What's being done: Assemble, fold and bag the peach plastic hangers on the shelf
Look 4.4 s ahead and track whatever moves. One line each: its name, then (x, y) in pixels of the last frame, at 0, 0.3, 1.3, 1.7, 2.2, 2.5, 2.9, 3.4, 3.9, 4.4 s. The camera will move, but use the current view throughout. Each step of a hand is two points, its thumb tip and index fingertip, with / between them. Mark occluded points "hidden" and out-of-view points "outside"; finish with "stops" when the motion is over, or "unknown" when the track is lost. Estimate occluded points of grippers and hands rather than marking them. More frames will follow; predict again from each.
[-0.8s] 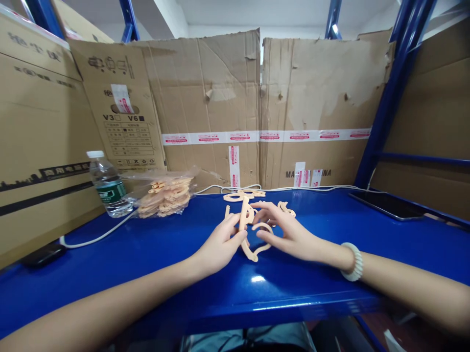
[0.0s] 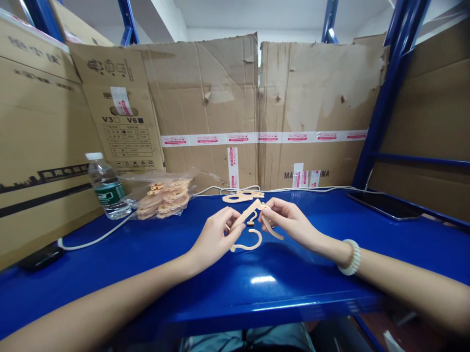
peach plastic folding hanger: (245, 219) (243, 223) (237, 239) (211, 248) (242, 234) (242, 226) (238, 225) (241, 233) (242, 240) (245, 244)
small peach hanger clip piece: hidden hidden hidden (280, 198) (281, 209) hidden hidden hidden hidden hidden
left hand: (243, 224)/(243, 226) (242, 224)/(238, 227) (245, 229)/(240, 234) (233, 213)/(234, 225) (226, 203)/(227, 213) (222, 203)/(223, 210) (223, 206)/(223, 212) (231, 210)/(228, 198) (252, 244)/(248, 242) (252, 249)/(243, 249)
right hand: (262, 210)/(265, 218) (259, 216)/(256, 223) (256, 233)/(262, 242) (276, 193)/(275, 198) (290, 210)/(280, 216) (276, 200)/(276, 203) (257, 240)/(257, 228) (258, 236)/(259, 235) (256, 248)/(257, 241) (253, 256)/(255, 248)

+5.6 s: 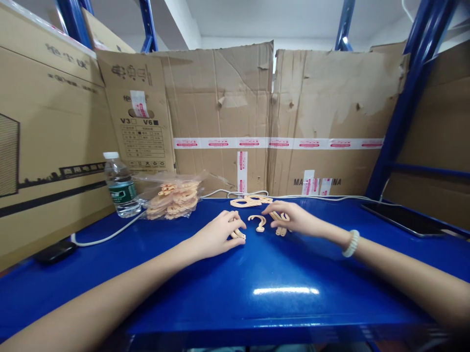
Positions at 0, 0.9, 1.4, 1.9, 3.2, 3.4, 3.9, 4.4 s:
peach plastic folding hanger: (236, 231) (240, 225) (238, 221) stops
peach plastic folding hanger: (244, 202) (244, 202) (244, 202) (248, 201) (266, 230) (258, 215) (266, 232) (264, 257)
left hand: (244, 241)/(247, 231) (245, 234)/(244, 233) (241, 210)/(244, 202) (247, 206)/(247, 197) (252, 224)/(247, 222) (243, 211)/(239, 212) (255, 223)/(252, 230) (268, 245)/(265, 249)
right hand: (270, 226)/(263, 215) (301, 228)/(296, 225) (289, 214)/(290, 210) (293, 203)/(295, 204) (288, 222)/(294, 229) (291, 207)/(293, 215) (283, 219)/(284, 217) (274, 241)/(271, 241)

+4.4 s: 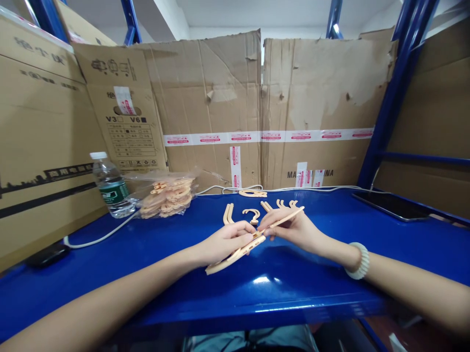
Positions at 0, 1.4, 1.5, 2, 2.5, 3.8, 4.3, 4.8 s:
peach plastic folding hanger: (246, 246) (233, 245) (230, 243) (238, 239) (239, 238) (242, 226) (238, 222) (239, 223)
small peach hanger clip piece: hidden hidden (311, 178) (297, 200) (292, 208) hidden hidden hidden
curved peach hanger arm: hidden hidden hidden hidden hidden (289, 216) (285, 204) (282, 215)
left hand: (258, 236)/(256, 241) (252, 222)/(248, 238) (250, 218)/(251, 230) (245, 212)/(252, 215) (244, 214)/(250, 212) (245, 214)/(245, 220) (237, 214)/(240, 219) (236, 215)/(241, 219)

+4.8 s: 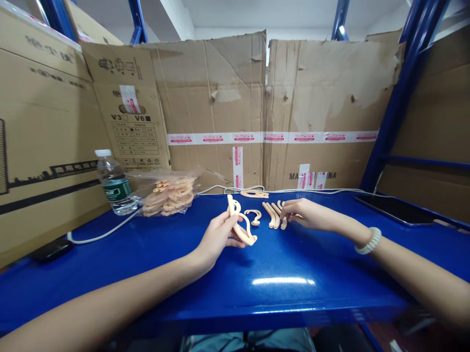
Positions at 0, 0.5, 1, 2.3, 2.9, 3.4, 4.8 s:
peach plastic folding hanger: (241, 223) (240, 221) (245, 224) (244, 238) (245, 239) (244, 240) (244, 233)
curved peach hanger arm: (283, 216) (279, 217) hidden (276, 210) stops
left hand: (238, 215)/(243, 219) (239, 213)/(243, 217) (247, 218)/(249, 223) (249, 232)/(249, 230) (252, 232)/(243, 238) (251, 230)/(246, 237) (238, 212)/(237, 214)
right hand: (290, 218)/(282, 225) (282, 216)/(271, 213) (265, 243)/(251, 237) (260, 230)/(262, 238) (261, 231)/(269, 246) (262, 232)/(271, 247) (282, 213)/(270, 210)

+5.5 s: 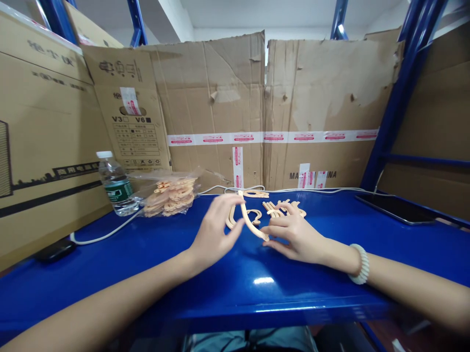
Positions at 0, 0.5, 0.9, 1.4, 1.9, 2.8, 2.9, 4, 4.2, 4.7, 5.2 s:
peach plastic folding hanger: (251, 225) (252, 244) (251, 246) (226, 207) (227, 219) (230, 216) stops
peach plastic folding hanger: (256, 194) (256, 194) (256, 194) (256, 194) (256, 194) (256, 194) (256, 192) (265, 227) (259, 238) (256, 222) (254, 227)
left hand: (243, 220)/(245, 205) (253, 246)/(252, 248) (251, 245)/(254, 251) (232, 216)/(235, 221) (221, 221)/(233, 223) (239, 228)/(240, 218) (240, 229)/(242, 215) (250, 225)/(250, 213) (259, 234)/(256, 230) (246, 215)/(243, 217) (247, 217)/(242, 222)
right hand: (265, 242)/(261, 238) (261, 255)/(259, 248) (260, 258)/(258, 253) (268, 223)/(263, 222) (268, 217)/(265, 214) (268, 194)/(264, 192) (270, 189)/(267, 187) (275, 202)/(270, 199) (268, 213)/(262, 207) (270, 219)/(276, 221) (273, 212)/(277, 206)

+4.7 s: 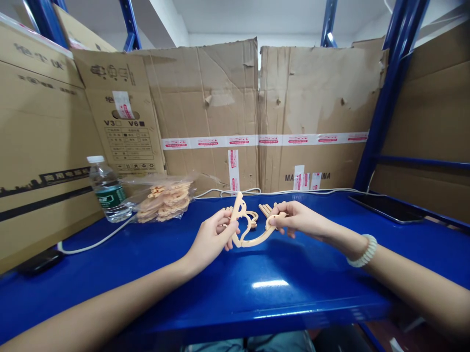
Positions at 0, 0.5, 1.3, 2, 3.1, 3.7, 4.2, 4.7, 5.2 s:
peach plastic folding hanger: (250, 227) (247, 232) (241, 256) (228, 257) (236, 246) (242, 238) (237, 231) (242, 247) (242, 247)
small peach hanger clip piece: hidden hidden hidden (295, 185) (289, 211) (289, 211) hidden hidden hidden
curved peach hanger arm: hidden hidden hidden hidden hidden hidden (275, 218) (271, 203) (262, 218)
left hand: (241, 219)/(239, 221) (242, 221)/(238, 226) (254, 240)/(247, 255) (252, 234)/(253, 247) (240, 221)/(248, 217) (249, 226)/(248, 230) (242, 220)/(240, 227) (249, 231)/(244, 240) (250, 233)/(246, 241)
right hand: (265, 222)/(271, 225) (268, 216)/(273, 209) (260, 235)/(257, 240) (283, 196)/(280, 201) (256, 275)/(244, 268) (256, 250)/(251, 248) (262, 243)/(261, 250) (271, 216)/(265, 219) (265, 225)/(260, 226)

